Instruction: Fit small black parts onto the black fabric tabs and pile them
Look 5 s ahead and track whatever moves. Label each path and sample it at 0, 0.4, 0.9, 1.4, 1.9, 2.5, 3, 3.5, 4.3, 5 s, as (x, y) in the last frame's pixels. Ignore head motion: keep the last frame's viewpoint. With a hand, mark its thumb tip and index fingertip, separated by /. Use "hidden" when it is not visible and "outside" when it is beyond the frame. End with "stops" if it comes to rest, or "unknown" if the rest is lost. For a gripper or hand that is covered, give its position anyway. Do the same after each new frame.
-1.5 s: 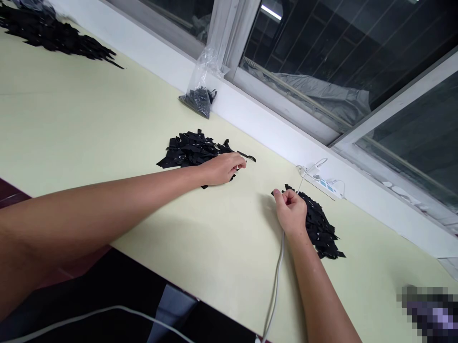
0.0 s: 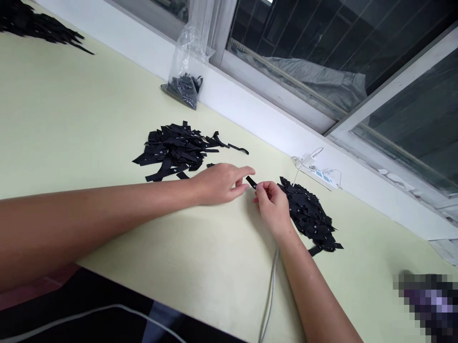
black fabric tab: hidden (244, 186) (243, 187) (243, 189) (245, 190) (250, 189) (252, 192) (254, 181) (257, 188) (256, 188)
left hand: (244, 184)/(254, 175) (240, 190)/(246, 196) (237, 188)/(241, 198) (238, 190)/(247, 196) (241, 189)/(247, 193) (244, 188)/(249, 189) (246, 186)/(243, 186) stops

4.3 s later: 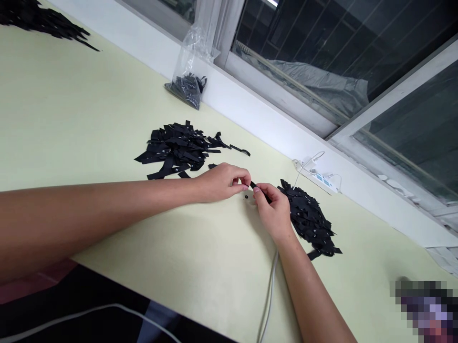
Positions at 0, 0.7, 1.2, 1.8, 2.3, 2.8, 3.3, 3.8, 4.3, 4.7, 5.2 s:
black fabric tab: (258, 190) (257, 190) (257, 191) (252, 189) (251, 189) (251, 187) (255, 183) (254, 185) (254, 183) (249, 170) (249, 171)
small black ring-shaped part: (246, 197) (246, 197) (246, 197) (246, 197) (246, 197) (246, 197) (246, 197) (249, 198) (251, 195) (254, 190) (254, 190)
left hand: (246, 188)/(247, 189) (246, 188)/(246, 189) (248, 191)/(248, 192) (246, 192)/(248, 194) (246, 188)/(247, 188) (246, 188)/(249, 188) (248, 175)/(249, 178) (246, 178)/(247, 180) (245, 176)/(246, 178) (241, 167)/(242, 168) (241, 167)/(242, 169)
right hand: (255, 190)/(252, 190) (255, 190)/(252, 190) (256, 190)/(252, 191) (254, 190)/(250, 191) (253, 192)/(248, 191) (253, 192)/(248, 189) (255, 198)/(250, 197) (252, 201)/(249, 201) (253, 198)/(254, 200) (255, 192)/(258, 191) (256, 192)/(259, 188)

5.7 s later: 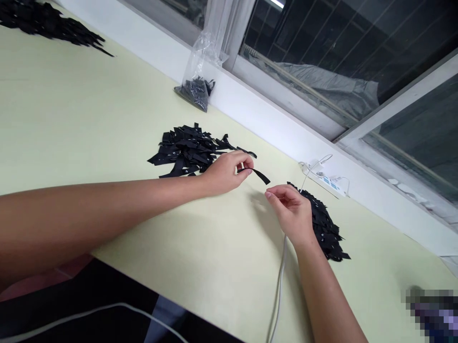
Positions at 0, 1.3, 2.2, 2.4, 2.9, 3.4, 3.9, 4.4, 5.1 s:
black fabric tab: (258, 174) (258, 201) (258, 195) (257, 194) (262, 191) (323, 197) hidden hidden hidden
left hand: (250, 170)/(251, 172) (255, 193)/(256, 196) (255, 190)/(257, 190) (256, 190)/(256, 191) (256, 192)/(256, 193) (253, 185)/(256, 183) (237, 162)/(247, 163) (223, 155)/(232, 156) (223, 166)/(226, 170)
right hand: (268, 194)/(267, 195) (260, 196)/(258, 192) (259, 196)/(257, 189) (259, 195)/(258, 190) (261, 193)/(259, 191) (310, 198)/(312, 197) (343, 207)/(349, 203) (312, 198)/(311, 195) (305, 197)/(304, 196)

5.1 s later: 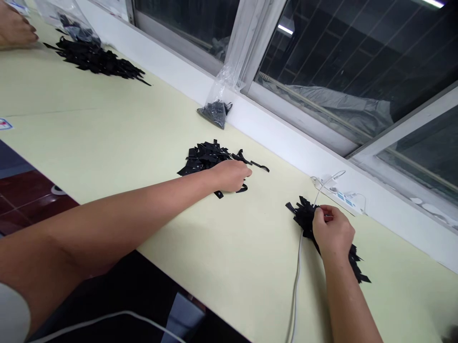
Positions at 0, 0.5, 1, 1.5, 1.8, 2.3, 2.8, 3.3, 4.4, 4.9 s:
black fabric tab: hidden hidden (266, 197) (272, 204) (274, 214) (272, 208) (268, 210) hidden hidden (275, 204)
left hand: (241, 178)/(243, 182) (241, 175)/(252, 179) (270, 194)/(273, 191) (274, 196)/(279, 189) (273, 207)/(280, 210) (264, 207)/(268, 216) (262, 210)/(264, 217) (264, 209)/(264, 218) (267, 207)/(270, 215) (267, 201)/(274, 205)
right hand: (320, 211)/(318, 210) (321, 210)/(319, 208) (268, 211)/(273, 207) (268, 208)/(266, 215) (272, 208)/(270, 214) (269, 213)/(266, 221) (268, 215)/(266, 223) (268, 215)/(267, 224) (271, 209)/(268, 217) (277, 206)/(275, 215)

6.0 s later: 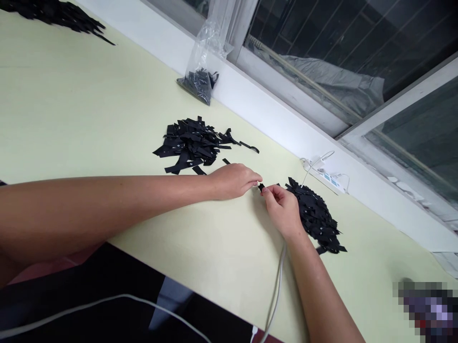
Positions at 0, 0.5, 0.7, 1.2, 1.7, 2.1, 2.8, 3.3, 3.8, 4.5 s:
black fabric tab: (261, 187) (261, 188) (262, 188) (268, 190) (261, 189) (271, 184) (259, 191) (264, 191) stops
right hand: (263, 189)/(263, 200) (263, 189)/(263, 200) (264, 189)/(263, 199) (273, 194)/(272, 202) (268, 191)/(271, 201) (274, 184)/(278, 184) (259, 190)/(261, 193) (258, 191)/(261, 192) stops

